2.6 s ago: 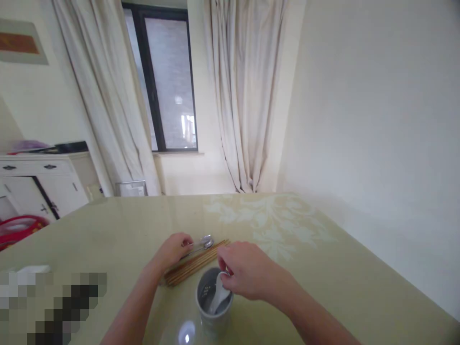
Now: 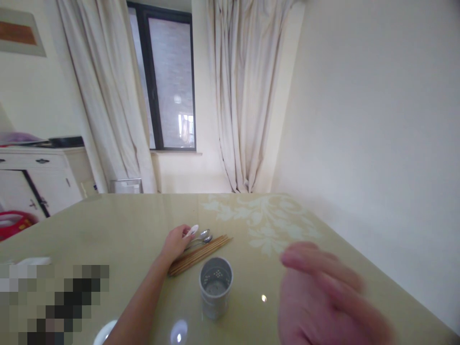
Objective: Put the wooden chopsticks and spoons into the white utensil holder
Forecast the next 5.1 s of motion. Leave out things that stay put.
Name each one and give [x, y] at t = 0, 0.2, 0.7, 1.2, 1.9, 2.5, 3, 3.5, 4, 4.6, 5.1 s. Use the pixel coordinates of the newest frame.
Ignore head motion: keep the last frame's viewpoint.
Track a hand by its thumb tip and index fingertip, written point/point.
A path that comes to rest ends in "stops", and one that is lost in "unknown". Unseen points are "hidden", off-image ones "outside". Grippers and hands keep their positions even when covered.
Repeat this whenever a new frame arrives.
white utensil holder: [216, 287] [216, 287] [216, 287] [216, 287] [226, 268] [226, 266] [224, 269] [223, 271] [225, 280] stops
white ceramic spoon: [190, 234] [191, 232] [192, 232] [197, 233] stops
wooden chopstick: hidden hidden hidden hidden hidden hidden hidden hidden hidden [216, 218] [246, 217]
left hand: [193, 234]/[191, 233] [192, 235]/[192, 231] [193, 236]/[193, 233] [195, 237]/[197, 235] [196, 217]/[197, 217] [175, 239]/[171, 233] [195, 249]/[197, 246] [208, 251]/[207, 254] [208, 253]/[206, 256] [214, 223]/[212, 227] [214, 231]/[213, 236]

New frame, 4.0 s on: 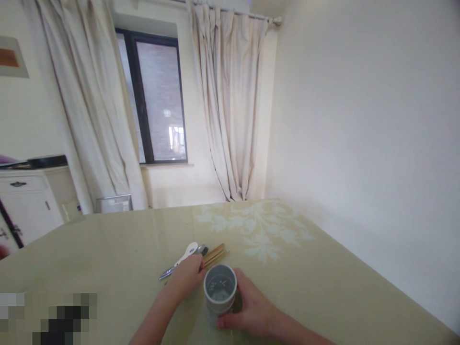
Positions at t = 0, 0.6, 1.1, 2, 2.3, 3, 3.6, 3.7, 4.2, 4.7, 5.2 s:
wooden chopstick: hidden [208, 230] [234, 226] [219, 261] stops
wooden chopstick: hidden hidden hidden hidden [195, 234] [234, 238] [224, 256] [223, 258] [219, 261] stops
wooden chopstick: hidden hidden hidden hidden hidden hidden hidden hidden [215, 223] [232, 233] [225, 254]
left hand: [203, 268]/[202, 272] [208, 235]/[206, 240] [208, 243]/[207, 249] [204, 265]/[203, 268] [201, 226]/[199, 229] [194, 262]/[199, 265] [200, 271]/[201, 269] [201, 265]/[200, 267] [214, 229]/[212, 232] [207, 220]/[209, 229] [199, 266]/[201, 263]
right hand: [219, 329]/[219, 275] [234, 233]/[231, 238] [239, 208]/[238, 218] [215, 241]/[225, 259] [226, 215]/[225, 227] [233, 213]/[236, 212] [219, 233]/[222, 243] [217, 236]/[222, 247] [228, 211]/[222, 216] [235, 209]/[235, 216] [222, 235]/[226, 246]

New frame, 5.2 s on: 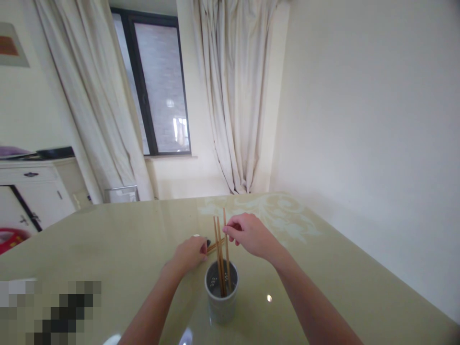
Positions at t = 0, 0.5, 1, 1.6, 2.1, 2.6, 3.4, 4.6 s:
wooden chopstick: hidden hidden [216, 227] [231, 245] [225, 252] stops
wooden chopstick: hidden hidden hidden hidden hidden [205, 261] [219, 238] [231, 240]
left hand: [202, 257]/[204, 255] [208, 254]/[205, 256] [215, 225]/[212, 224] [198, 252]/[200, 256] [197, 257]/[199, 259] [198, 261]/[199, 265] [221, 239]/[219, 239] [193, 259]/[195, 259]
right hand: [224, 229]/[228, 240] [225, 236]/[228, 248] [226, 220]/[220, 221] [230, 226]/[227, 239] [226, 234]/[225, 249] [231, 227]/[232, 241] [231, 224]/[223, 227] [231, 227]/[229, 236]

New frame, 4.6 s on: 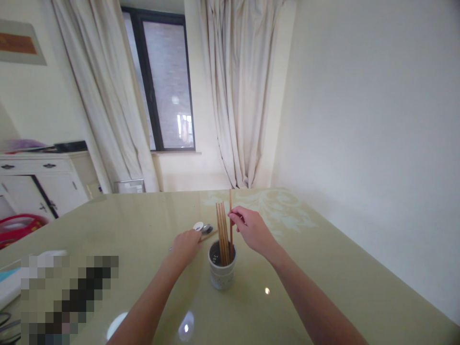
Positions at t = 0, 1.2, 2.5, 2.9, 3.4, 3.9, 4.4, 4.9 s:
wooden chopstick: [206, 239] [204, 208] [229, 220] [224, 226] hidden hidden hidden hidden
left hand: [197, 243]/[199, 243] [206, 211]/[206, 210] [223, 220]/[226, 213] [223, 225]/[226, 216] [224, 233]/[230, 222] [221, 237]/[228, 223] [223, 229]/[228, 230] [226, 234]/[229, 233]
right hand: [231, 214]/[229, 221] [228, 224]/[231, 232] [227, 217]/[225, 213] [223, 223]/[220, 210] [225, 220]/[220, 213] [236, 208]/[236, 198] [229, 215]/[229, 224] [229, 216]/[232, 225]

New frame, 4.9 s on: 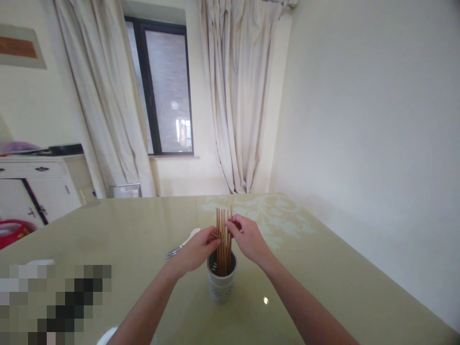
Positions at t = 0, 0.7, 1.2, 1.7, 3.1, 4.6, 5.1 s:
large metal spoon: [173, 253] [173, 253] [173, 253] [173, 253] [173, 253] [204, 208] [228, 228]
left hand: [225, 241]/[227, 240] [232, 239]/[233, 235] [211, 221]/[217, 225] [188, 243]/[189, 242] [187, 241]/[191, 242] [200, 212]/[200, 219] [211, 218]/[213, 226]
right hand: [228, 223]/[231, 232] [225, 224]/[229, 231] [226, 219]/[229, 231] [228, 217]/[229, 227] [228, 218]/[229, 228] [237, 208]/[237, 206] [241, 209]/[240, 207]

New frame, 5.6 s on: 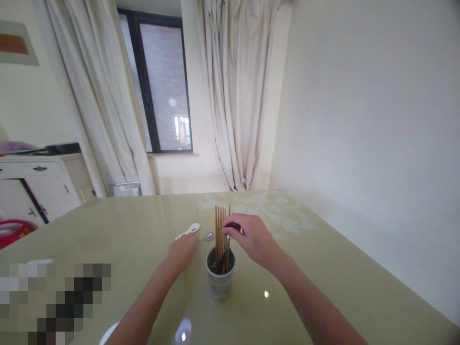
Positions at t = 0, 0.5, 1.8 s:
small metal spoon: [203, 239] [199, 235] [232, 243]
left hand: [193, 246]/[196, 248] [190, 238]/[193, 241] [185, 244]/[190, 239]
right hand: [224, 227]/[222, 233] [223, 233]/[220, 233] [234, 234]/[235, 237]

